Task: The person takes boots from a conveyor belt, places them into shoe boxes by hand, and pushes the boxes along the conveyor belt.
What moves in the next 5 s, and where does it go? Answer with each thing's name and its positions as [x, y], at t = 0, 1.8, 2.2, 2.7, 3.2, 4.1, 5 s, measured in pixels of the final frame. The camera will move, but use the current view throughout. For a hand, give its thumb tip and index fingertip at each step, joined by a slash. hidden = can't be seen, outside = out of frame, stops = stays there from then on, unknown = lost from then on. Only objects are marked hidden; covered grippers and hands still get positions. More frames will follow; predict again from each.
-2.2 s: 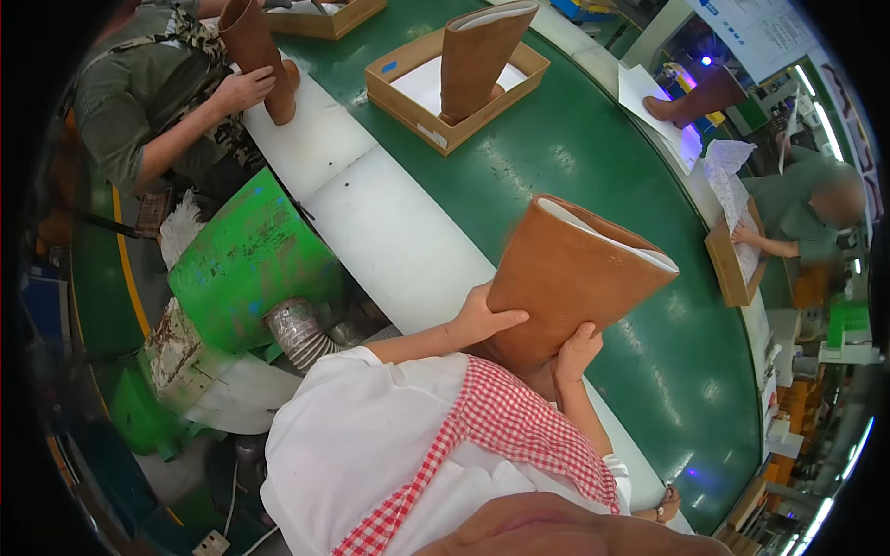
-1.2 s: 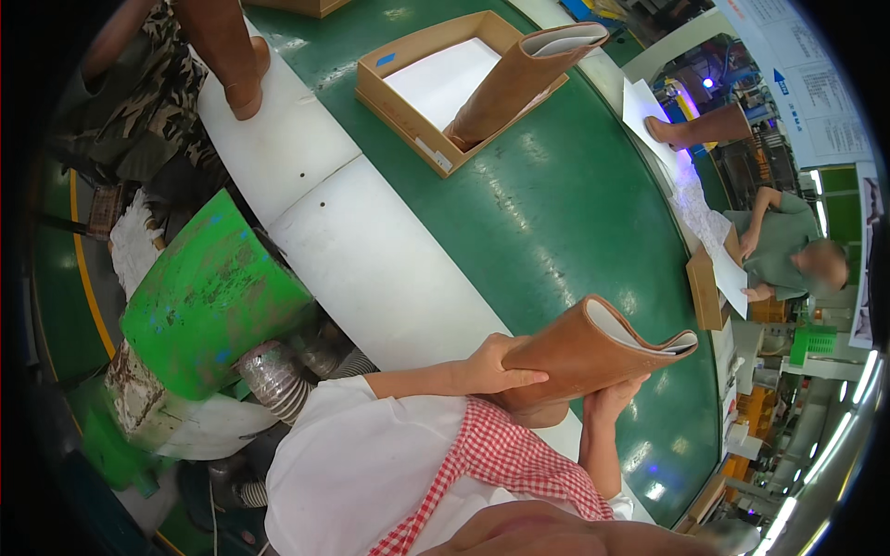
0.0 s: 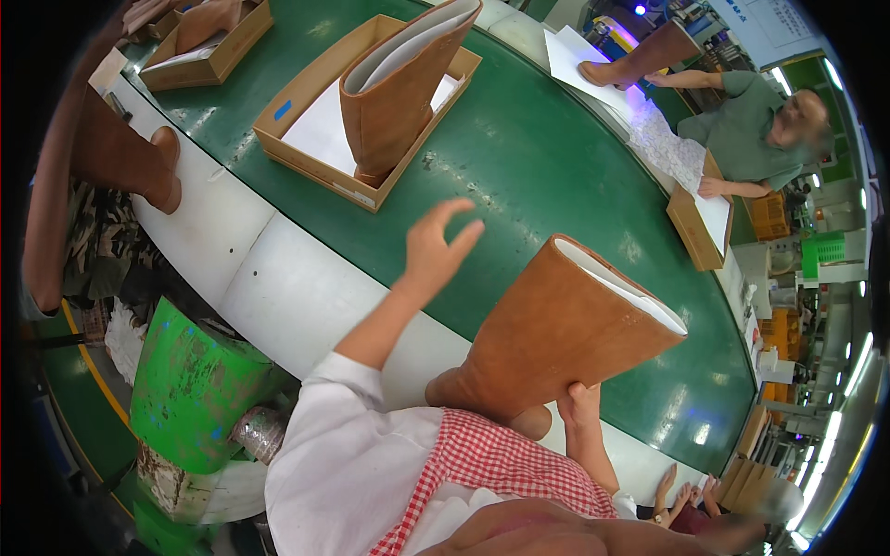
tall brown leather boot: [549, 336] [571, 461] [577, 446] [577, 446] [577, 446] [577, 446] [552, 415]
tall brown leather boot: [394, 100] [394, 100] [394, 100] [477, 279] [576, 199] [677, 290] [635, 218]
open cardboard shoe box: [364, 114] [599, 294] [640, 323] [656, 340] stops
left hand: [473, 224]/[467, 207] [496, 346]/[518, 329] [465, 355]/[473, 327] [465, 313]/[459, 280] [547, 262]/[536, 201] [564, 290]/[566, 230] [543, 188]/[545, 158]
right hand: [576, 389]/[578, 341] [562, 438]/[512, 412] [534, 384]/[528, 371] [503, 319]/[515, 289] [586, 293]/[595, 245] [666, 283]/[651, 245] [481, 421]/[492, 365]

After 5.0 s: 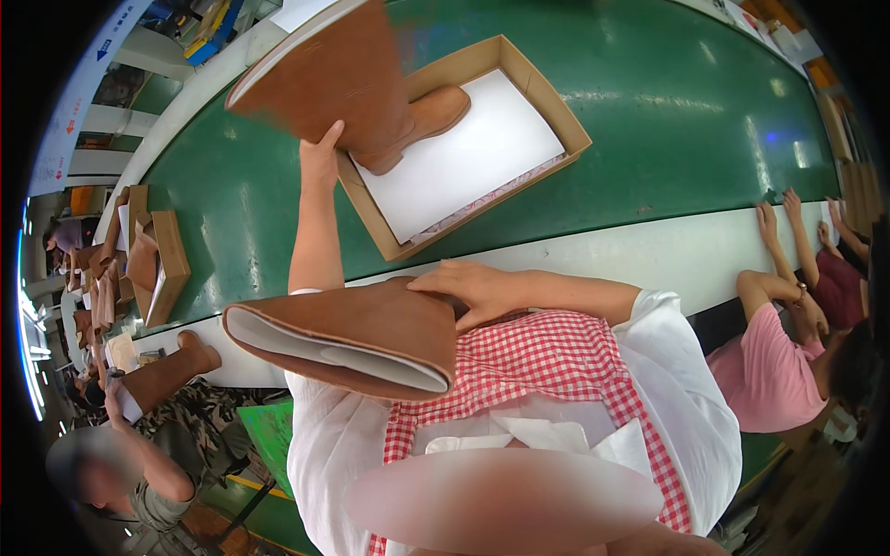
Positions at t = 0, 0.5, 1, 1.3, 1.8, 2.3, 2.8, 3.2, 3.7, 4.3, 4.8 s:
tall brown leather boot: [375, 331] [382, 305] [351, 248] [351, 183] [355, 209] [609, 183] [657, 339] stops
tall brown leather boot: [348, 90] [411, 58] stops
open cardboard shoe box: [459, 146] [459, 146] [459, 146] [459, 146] [459, 146] [459, 146] [459, 146] [497, 172] [586, 160] [663, 166] [782, 218]
left hand: [344, 125]/[326, 106] [324, 176]/[327, 158] [361, 204]/[331, 169] [344, 187]/[315, 158] [311, 224]/[277, 193] [421, 174]/[393, 140] [413, 233]/[403, 220] [437, 271]/[434, 258] outside outside outside
right hand: [455, 334]/[413, 287] [446, 306]/[435, 273] [423, 194]/[415, 133] [439, 134]/[431, 106] [525, 124]/[514, 128] [553, 146]/[564, 128] [447, 236]/[440, 229] [422, 174]/[423, 163] [524, 110]/[523, 99] [586, 121]/[588, 115] [461, 266]/[443, 254]

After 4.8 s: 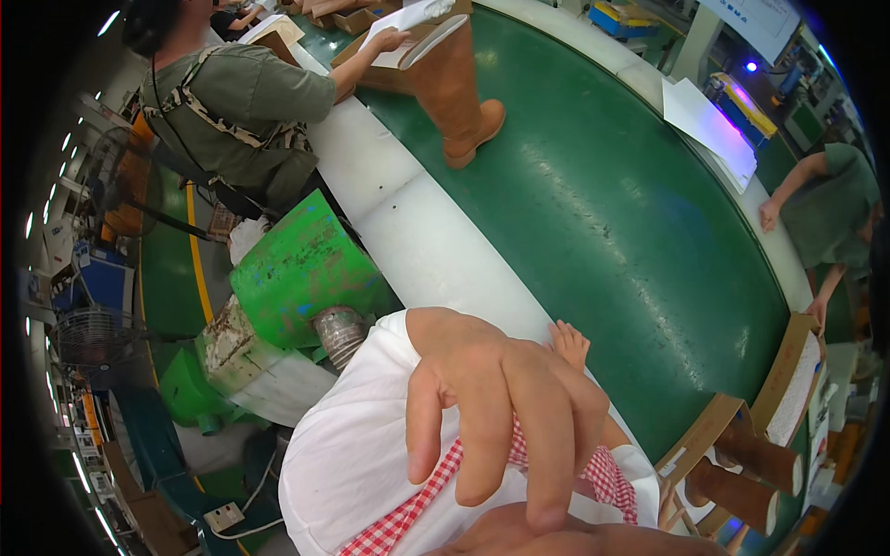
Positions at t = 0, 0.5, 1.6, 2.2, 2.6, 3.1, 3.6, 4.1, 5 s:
tall brown leather boot: [451, 95] [451, 95] [463, 101] [516, 189] [533, 292] [573, 310] [558, 297] [560, 294] [554, 341]
left hand: [398, 475]/[459, 491] [432, 413]/[486, 442] [474, 122]/[452, 112] [489, 195]/[492, 178] [498, 314]/[502, 279] [518, 326]/[518, 294] [513, 310]/[520, 286] [519, 309]/[521, 290] [504, 300]/[510, 270]
right hand: [550, 344]/[556, 326] [546, 342]/[556, 323] [546, 348]/[556, 331] [555, 315]/[591, 288] [524, 336]/[544, 305] [522, 355]/[549, 325] [527, 353]/[548, 331] [548, 332]/[580, 311] [585, 342]/[614, 316]

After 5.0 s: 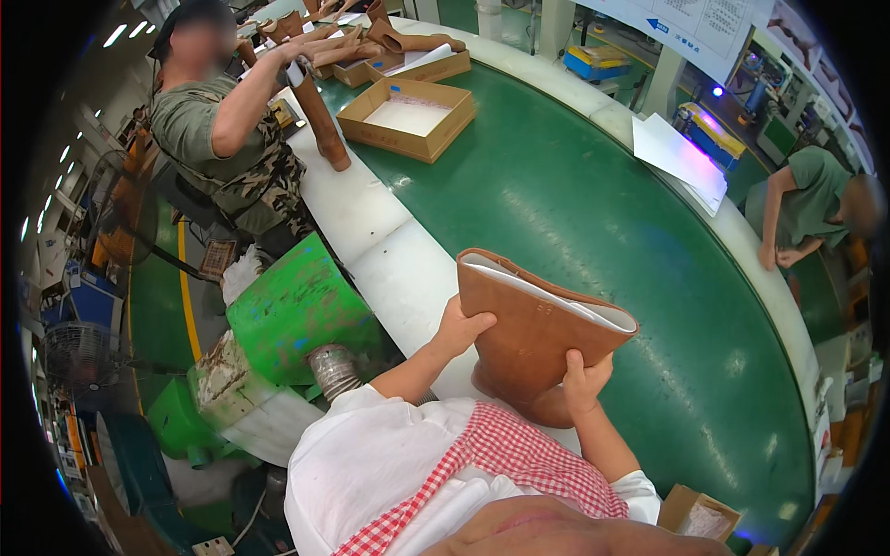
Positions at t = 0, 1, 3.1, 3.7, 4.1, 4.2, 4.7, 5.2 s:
tall brown leather boot: [540, 334] [524, 362] [552, 321] [587, 319] [615, 330] [608, 325] [626, 340] [661, 392]
open cardboard shoe box: [406, 118] [406, 118] [406, 118] [406, 118] [406, 118] [465, 170] [502, 193] [579, 287]
left hand: [492, 317]/[495, 292] [483, 349]/[487, 311] [515, 333]/[518, 295] [558, 318]/[565, 288] [518, 236]/[524, 211] [494, 209]/[493, 187] [507, 236]/[515, 231] [585, 380]/[603, 364]
right hand: [570, 348]/[595, 324] [620, 360]/[613, 358] [539, 375]/[569, 344] [578, 352]/[602, 330] [616, 355]/[627, 343] [612, 354]/[623, 342] [620, 369]/[633, 358] [655, 418]/[669, 410]

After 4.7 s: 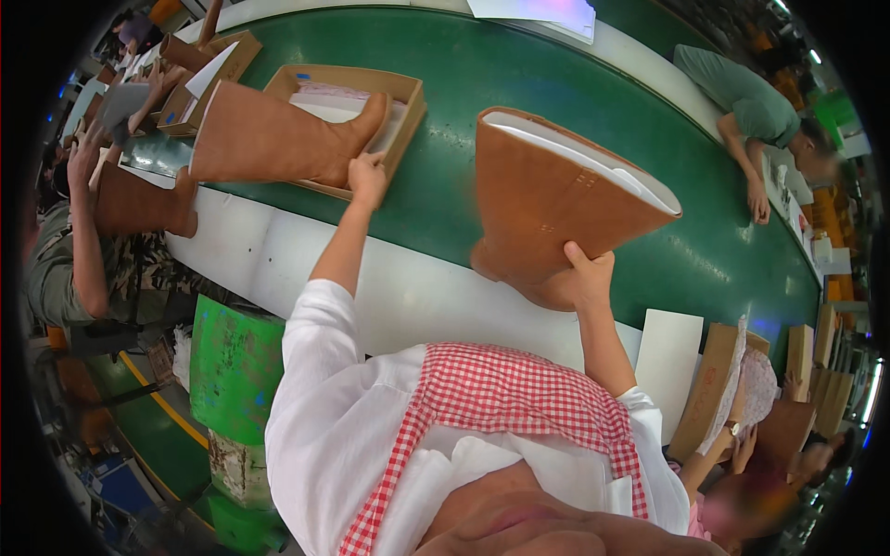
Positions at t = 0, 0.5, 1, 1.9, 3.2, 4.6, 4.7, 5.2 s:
tall brown leather boot: [556, 208] [624, 245] [632, 246] [618, 132] [440, 159] [595, 178] stops
tall brown leather boot: [281, 139] [281, 139] [440, 155] [254, 97] hidden [512, 217] [525, 218] [503, 234]
open cardboard shoe box: [341, 128] [465, 176] [608, 205] stops
left hand: [377, 164]/[383, 154] [535, 264]/[545, 239] [419, 157]/[409, 160] [259, 130]/[257, 114] unknown
right hand: [565, 243]/[574, 223] [631, 275]/[640, 259] [633, 273]/[643, 252] [634, 194]/[654, 155] [467, 214]/[479, 182] [524, 317]/[556, 275] [546, 316]/[566, 285] [575, 295]/[588, 263]

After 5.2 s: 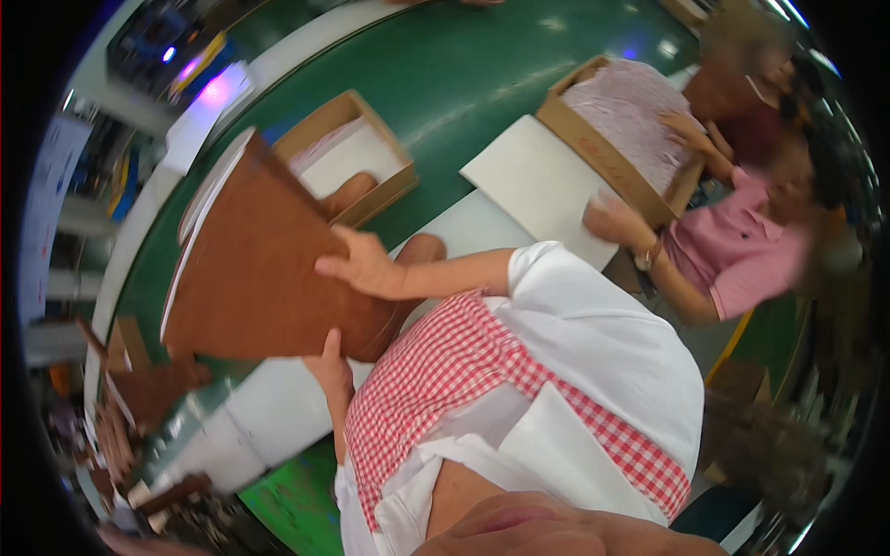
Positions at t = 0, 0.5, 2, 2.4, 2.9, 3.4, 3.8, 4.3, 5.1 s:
tall brown leather boot: [285, 278] [248, 308] [264, 330] [277, 307] [202, 370] [132, 196] [240, 99] [185, 92] [185, 92]
open cardboard shoe box: [341, 164] [341, 164] [341, 164] [341, 164] [341, 164] [341, 164] [341, 164] [324, 126] [328, 84]
tall brown leather boot: [156, 389] [156, 389] [156, 389] [156, 389] [156, 389] [156, 389] [156, 389] [156, 389] [170, 327]
left hand: [336, 331]/[307, 315] [305, 337]/[282, 320] [326, 368]/[308, 338] [345, 366]/[320, 344] [259, 405]/[229, 402] [174, 226]/[164, 224] [303, 172]/[293, 161] [233, 311]/[222, 311] [202, 335]/[192, 338]
right hand: [317, 266]/[320, 233] [344, 273]/[328, 250] [384, 317]/[359, 300] [374, 337]/[350, 310] [319, 137]/[322, 108] [367, 171]/[366, 173] [364, 195]/[377, 218] [353, 131]/[349, 154] [316, 205]/[312, 186]

